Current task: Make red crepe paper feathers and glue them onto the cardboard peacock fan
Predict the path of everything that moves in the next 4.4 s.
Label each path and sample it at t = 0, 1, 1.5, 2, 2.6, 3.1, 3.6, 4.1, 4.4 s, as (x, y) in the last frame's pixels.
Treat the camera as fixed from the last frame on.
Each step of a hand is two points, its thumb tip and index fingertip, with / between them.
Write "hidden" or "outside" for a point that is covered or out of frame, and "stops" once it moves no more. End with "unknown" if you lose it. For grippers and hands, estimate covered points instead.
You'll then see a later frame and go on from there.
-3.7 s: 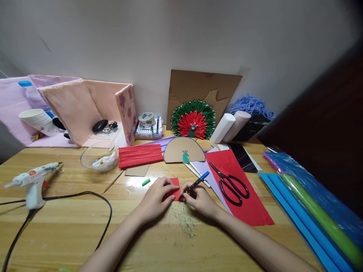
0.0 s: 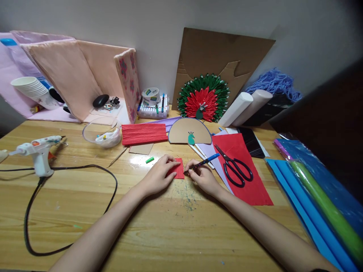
blue and black marker pen: (202, 163) (200, 166) (205, 165) (206, 176) (204, 173) stops

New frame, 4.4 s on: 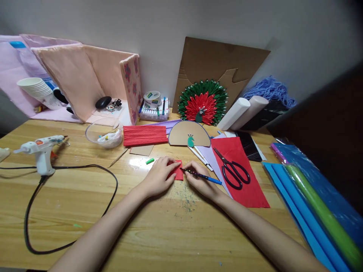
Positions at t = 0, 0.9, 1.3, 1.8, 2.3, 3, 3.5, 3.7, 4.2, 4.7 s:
blue and black marker pen: (201, 176) (202, 175) (200, 175) (199, 177) (206, 171) (229, 175) stops
black scissors: (232, 169) (232, 169) (232, 169) (232, 169) (232, 169) (232, 169) (232, 169) (232, 169) (228, 167) (234, 158)
small folded red crepe paper square: (179, 170) (179, 170) (179, 171) (179, 170) (177, 171) (197, 172) (210, 159) (214, 157) (201, 147) (192, 142)
left hand: (175, 174)/(183, 164) (175, 174)/(183, 164) (175, 174)/(183, 164) (176, 174)/(183, 164) (178, 165)/(180, 164) (196, 165)/(191, 163) (220, 162)/(211, 157) (226, 161)/(219, 161) (212, 148)/(205, 148) (200, 141)/(195, 140)
right hand: (188, 173)/(184, 171) (190, 172)/(186, 170) (188, 175)/(183, 173) (187, 178)/(183, 177) (193, 164)/(190, 162) (211, 170)/(206, 169) (222, 162)/(219, 164) (225, 162)/(222, 164) (237, 168)/(239, 166) (229, 159)/(232, 164)

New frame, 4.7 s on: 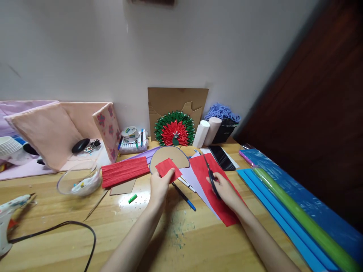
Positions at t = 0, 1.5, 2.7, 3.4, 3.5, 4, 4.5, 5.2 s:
black scissors: (211, 175) (194, 208) stops
left hand: (174, 168)/(172, 167) (179, 172)/(176, 173) (183, 174)/(180, 172) (179, 174)/(177, 175) (179, 174)/(177, 176) (181, 177)/(178, 178) (180, 177)/(177, 178) (178, 174)/(174, 177)
right hand: (205, 178)/(210, 182) (199, 201)/(185, 211) (200, 205)/(187, 212) (194, 207)/(190, 212) (195, 207)/(189, 212) (194, 208)/(187, 212) (192, 206)/(189, 210) (193, 202)/(189, 211)

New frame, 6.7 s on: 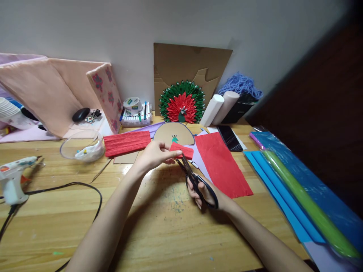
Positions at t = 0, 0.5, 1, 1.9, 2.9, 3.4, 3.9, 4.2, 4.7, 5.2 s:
black scissors: (195, 181) (195, 181) (195, 180) (194, 182) (194, 181) (211, 169) (214, 163) (223, 161) stops
small folded red crepe paper square: (181, 152) (183, 150) (184, 150) (185, 155) (183, 158) (192, 152) stops
red crepe paper feather cutout: hidden hidden hidden hidden hidden (175, 149) (186, 154) (197, 167) (198, 161) (197, 165)
left hand: (183, 153)/(176, 155) (182, 153)/(179, 158) (179, 149)/(178, 155) (181, 152)/(179, 157) (183, 155)/(178, 161) (179, 152)/(177, 156) (190, 157)/(188, 159) (198, 169)/(195, 171) (198, 155)/(194, 163) (199, 161)/(194, 166)
right hand: (201, 184)/(192, 188) (201, 185)/(192, 188) (202, 185)/(192, 188) (195, 187)/(190, 188) (194, 186)/(190, 189) (215, 167)/(202, 173) (215, 158)/(217, 160) (199, 167)/(198, 167) (202, 162)/(202, 168) (198, 166)/(201, 166)

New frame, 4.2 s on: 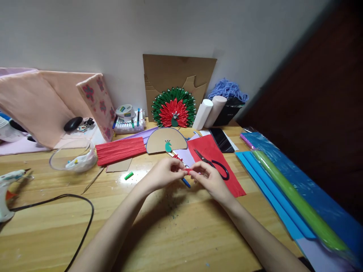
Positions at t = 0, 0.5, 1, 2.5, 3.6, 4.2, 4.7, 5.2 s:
left hand: (189, 173)/(187, 176) (188, 160)/(186, 168) (190, 165)/(186, 170) (179, 165)/(181, 165) (190, 167)/(191, 165) (191, 168)/(193, 168) (191, 169)/(194, 169) (188, 173)/(191, 174)

